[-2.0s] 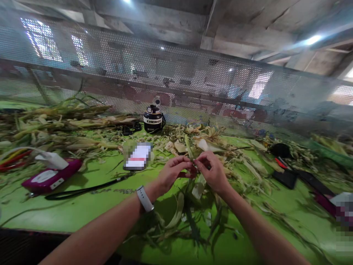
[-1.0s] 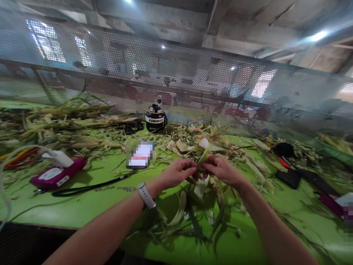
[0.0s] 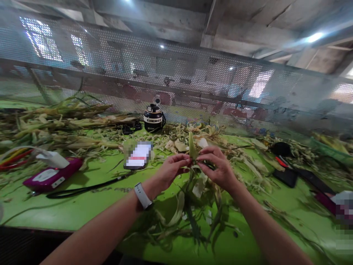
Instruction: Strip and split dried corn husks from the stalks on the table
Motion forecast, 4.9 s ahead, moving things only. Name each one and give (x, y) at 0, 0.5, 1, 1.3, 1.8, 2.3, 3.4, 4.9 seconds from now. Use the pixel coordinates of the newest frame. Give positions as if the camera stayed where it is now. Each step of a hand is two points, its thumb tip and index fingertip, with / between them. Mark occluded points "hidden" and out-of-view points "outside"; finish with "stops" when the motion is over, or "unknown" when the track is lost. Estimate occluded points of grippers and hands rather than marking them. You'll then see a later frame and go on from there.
left hand: (194, 163)/(191, 161) (194, 164)/(191, 162) (198, 165)/(198, 164) (197, 166)/(198, 165) (193, 163)/(190, 160) (193, 162)/(192, 160) (195, 164)/(191, 162) (197, 166)/(197, 169)
right hand: (200, 164)/(196, 161) (200, 162)/(196, 162) (197, 159)/(199, 159) (198, 161)/(200, 161) (199, 161)/(198, 154) (197, 161)/(197, 162) (199, 161)/(197, 161) (196, 161)/(198, 155)

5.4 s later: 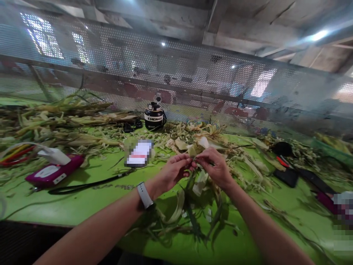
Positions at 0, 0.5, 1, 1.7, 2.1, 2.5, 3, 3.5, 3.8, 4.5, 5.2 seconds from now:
dried tan corn husk piece: hidden hidden hidden hidden hidden hidden hidden hidden hidden (179, 146) (191, 149)
left hand: (195, 161)/(191, 161) (196, 162)/(192, 161) (196, 162)/(193, 162) (196, 162)/(193, 163) (193, 160)/(192, 158) (196, 160)/(194, 165) (195, 160)/(193, 164) (193, 156)/(190, 157) (181, 145)/(178, 145) (182, 153)/(175, 148) (187, 159)/(186, 153)
right hand: (198, 160)/(196, 160) (197, 158)/(198, 155) (198, 159)/(196, 156) (197, 158)/(198, 158) (197, 161)/(195, 159) (196, 158)/(198, 159) (196, 159)/(198, 167) (215, 146)/(215, 153) (223, 140)/(221, 148) (209, 148)/(209, 156) (204, 152)/(202, 154)

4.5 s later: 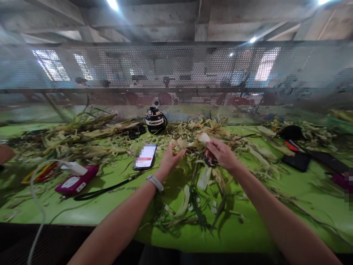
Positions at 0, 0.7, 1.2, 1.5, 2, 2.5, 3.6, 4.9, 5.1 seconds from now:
dried tan corn husk piece: (181, 145) (191, 147) (197, 163) (198, 170) (190, 155) (192, 157) (191, 156) (193, 158) (193, 158)
left hand: (184, 152)/(177, 147) (188, 157)/(187, 151) (198, 170)/(200, 164) (202, 177)/(200, 170) (193, 160)/(192, 156) (196, 162)/(196, 158) (197, 162)/(190, 159) (197, 165)/(194, 159) (198, 164)/(196, 158)
right hand: (206, 144)/(208, 151) (202, 147)/(201, 150) (202, 149)/(201, 154) (199, 155)/(199, 160) (198, 155)/(199, 159) (197, 155)/(198, 161) (199, 152)/(199, 158) (196, 158)/(198, 162) (196, 159)/(196, 161)

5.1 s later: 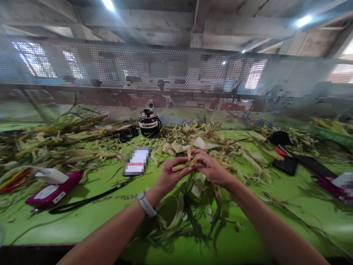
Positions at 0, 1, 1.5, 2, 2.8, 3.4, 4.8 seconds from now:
dried tan corn husk piece: (189, 163) (188, 169) (187, 166) (186, 167) (189, 162) (196, 159) (189, 157)
left hand: (194, 169)/(191, 162) (196, 171)/(197, 172) (193, 168)/(190, 171) (192, 168)/(186, 171) (190, 170)/(192, 160) (194, 170)/(196, 166) (196, 166)/(196, 168)
right hand: (192, 164)/(191, 166) (190, 162)/(197, 171) (195, 163)/(189, 156) (194, 168)/(191, 169) (194, 165)/(192, 168) (198, 156)/(195, 157) (190, 159)/(189, 164)

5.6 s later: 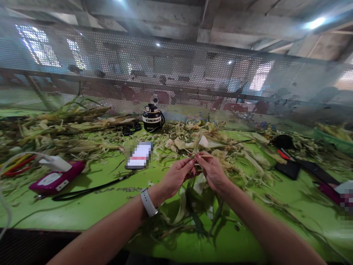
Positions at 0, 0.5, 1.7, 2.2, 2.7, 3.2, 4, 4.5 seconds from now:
thin corn stalk with long green leaves: hidden hidden hidden hidden hidden (197, 179) (198, 165) (197, 167)
left hand: (199, 162)/(198, 168) (199, 162)/(198, 169) (177, 144)/(177, 147) (177, 144)/(178, 149) (179, 145)/(180, 152) (180, 147)/(181, 153) (185, 150)/(184, 155) (191, 158)/(190, 162)
right hand: (196, 157)/(194, 159) (195, 156)/(196, 160) (204, 158)/(205, 161) (196, 166)/(195, 162) (196, 161)/(196, 163) (192, 165)/(195, 166) (203, 150)/(207, 152) (197, 155)/(201, 155)

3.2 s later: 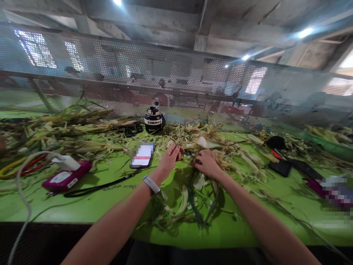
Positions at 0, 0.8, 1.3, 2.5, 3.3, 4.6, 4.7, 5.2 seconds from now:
thin corn stalk with long green leaves: (197, 177) (199, 163) (198, 164) (198, 170) (193, 177) (192, 172) stops
left hand: (182, 147)/(183, 152) (186, 149)/(186, 154) (192, 157)/(191, 160) unknown
right hand: (193, 164)/(195, 165) (204, 149)/(206, 151) (198, 154)/(201, 154) (212, 172)/(205, 172) (198, 185)/(200, 181) (192, 170)/(192, 167) (195, 167)/(194, 167) (195, 174)/(194, 172)

